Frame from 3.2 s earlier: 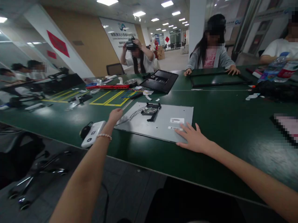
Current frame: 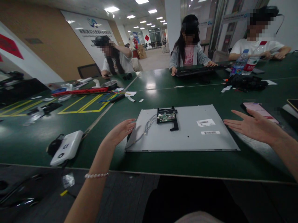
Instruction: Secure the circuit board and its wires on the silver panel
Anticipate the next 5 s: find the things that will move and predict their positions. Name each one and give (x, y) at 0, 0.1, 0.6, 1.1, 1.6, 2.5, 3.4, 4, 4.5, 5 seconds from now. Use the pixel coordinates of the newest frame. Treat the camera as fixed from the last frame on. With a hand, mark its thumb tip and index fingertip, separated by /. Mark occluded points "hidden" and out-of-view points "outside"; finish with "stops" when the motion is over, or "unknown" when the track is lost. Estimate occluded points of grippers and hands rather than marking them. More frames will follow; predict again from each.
silver panel: (181, 128) (181, 128) (188, 127) (193, 127) (189, 126) stops
circuit board in black bracket with wires: (167, 117) (167, 117) (167, 117) (167, 117) (167, 117) (175, 111) (182, 114) (181, 106) (180, 106) (181, 108)
left hand: (132, 122)/(135, 120) (133, 122)/(135, 120) (142, 121)/(142, 119) (152, 123)/(149, 116) (175, 122)/(170, 101) (173, 124)/(168, 103) (180, 129)/(178, 106) (178, 130)/(177, 107) stops
right hand: (242, 112)/(232, 111) (243, 112)/(232, 111) (249, 111)/(237, 111) (248, 112)/(241, 109) (202, 117)/(202, 101) (183, 121)/(178, 102) (192, 126)/(188, 107) (190, 127)/(187, 107) (189, 126)/(186, 109) (192, 126)/(188, 109)

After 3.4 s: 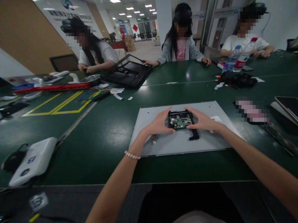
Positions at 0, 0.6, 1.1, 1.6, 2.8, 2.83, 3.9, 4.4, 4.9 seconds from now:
circuit board in black bracket with wires: (181, 121) (178, 110) (176, 109) (178, 112) (180, 116) (180, 116) (184, 113) (186, 114) (189, 118)
small white tape piece: (130, 98) (130, 98) (130, 98) (130, 98) (130, 98) (130, 98) (130, 98) (145, 101) (163, 105)
left hand: (175, 132)/(172, 106) (173, 133)/(171, 108) (172, 133)/(171, 108) (173, 132)/(171, 108) (173, 134)/(171, 107) (173, 134)/(171, 107) (136, 101)/(134, 101) (140, 98)/(143, 97) (175, 107)/(179, 106)
right hand: (188, 128)/(183, 107) (186, 128)/(182, 107) (184, 128)/(181, 109) (187, 128)/(183, 109) (192, 128)/(186, 108) (192, 129)/(186, 108) (192, 116)/(188, 106) (190, 118)/(186, 106) (189, 129)/(187, 107)

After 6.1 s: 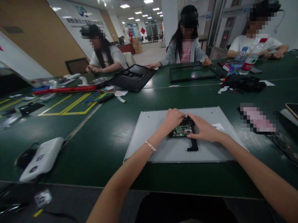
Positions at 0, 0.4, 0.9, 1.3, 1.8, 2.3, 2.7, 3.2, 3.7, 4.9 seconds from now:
long white tape strip: (121, 99) (121, 99) (121, 99) (119, 99) (124, 101) (141, 106) (146, 117) (156, 135) stops
left hand: (182, 117)/(186, 117) (184, 118)/(187, 118) (134, 105)/(135, 102) (130, 106)/(127, 103) (124, 103)/(125, 101) (137, 107)/(139, 106) (150, 131)/(154, 126) (157, 146)/(162, 145) (159, 144)/(161, 139) (159, 145)/(161, 137)
right hand: (188, 136)/(186, 113) (188, 137)/(186, 114) (188, 136)/(186, 115) (188, 136)/(185, 114) (188, 136)/(186, 114) (189, 137)/(186, 114) (186, 133)/(184, 113) (176, 142)/(168, 134) (173, 147)/(166, 138) (168, 163)/(162, 145)

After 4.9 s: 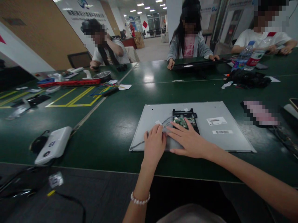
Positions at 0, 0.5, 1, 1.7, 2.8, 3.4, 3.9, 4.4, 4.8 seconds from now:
long white tape strip: (161, 125) (143, 126) stops
left hand: (163, 134)/(165, 127) (158, 133)/(157, 124) (153, 133)/(154, 129) (153, 133)/(155, 129) (140, 124)/(139, 119) (129, 123)/(126, 117) (126, 118)/(121, 114) unknown
right hand: (171, 149)/(166, 133) (228, 109)/(230, 103) (230, 115)/(228, 108) (218, 152)/(211, 125) (211, 121)/(208, 114) (220, 118)/(212, 110) (229, 116)/(215, 108) stops

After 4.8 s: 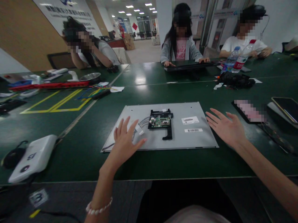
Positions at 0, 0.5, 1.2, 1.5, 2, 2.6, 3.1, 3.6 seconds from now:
silver panel: (162, 125) (162, 125) (140, 124) (132, 123) (120, 121) (118, 122) stops
left hand: (144, 138)/(139, 121) (157, 149)/(157, 134) (143, 145)/(138, 130) (142, 142)/(124, 132) (144, 142)/(129, 131) unknown
right hand: (225, 114)/(212, 107) (219, 116)/(209, 108) (190, 113)/(189, 108) (179, 112)/(180, 108) (165, 112)/(167, 106) outside outside outside

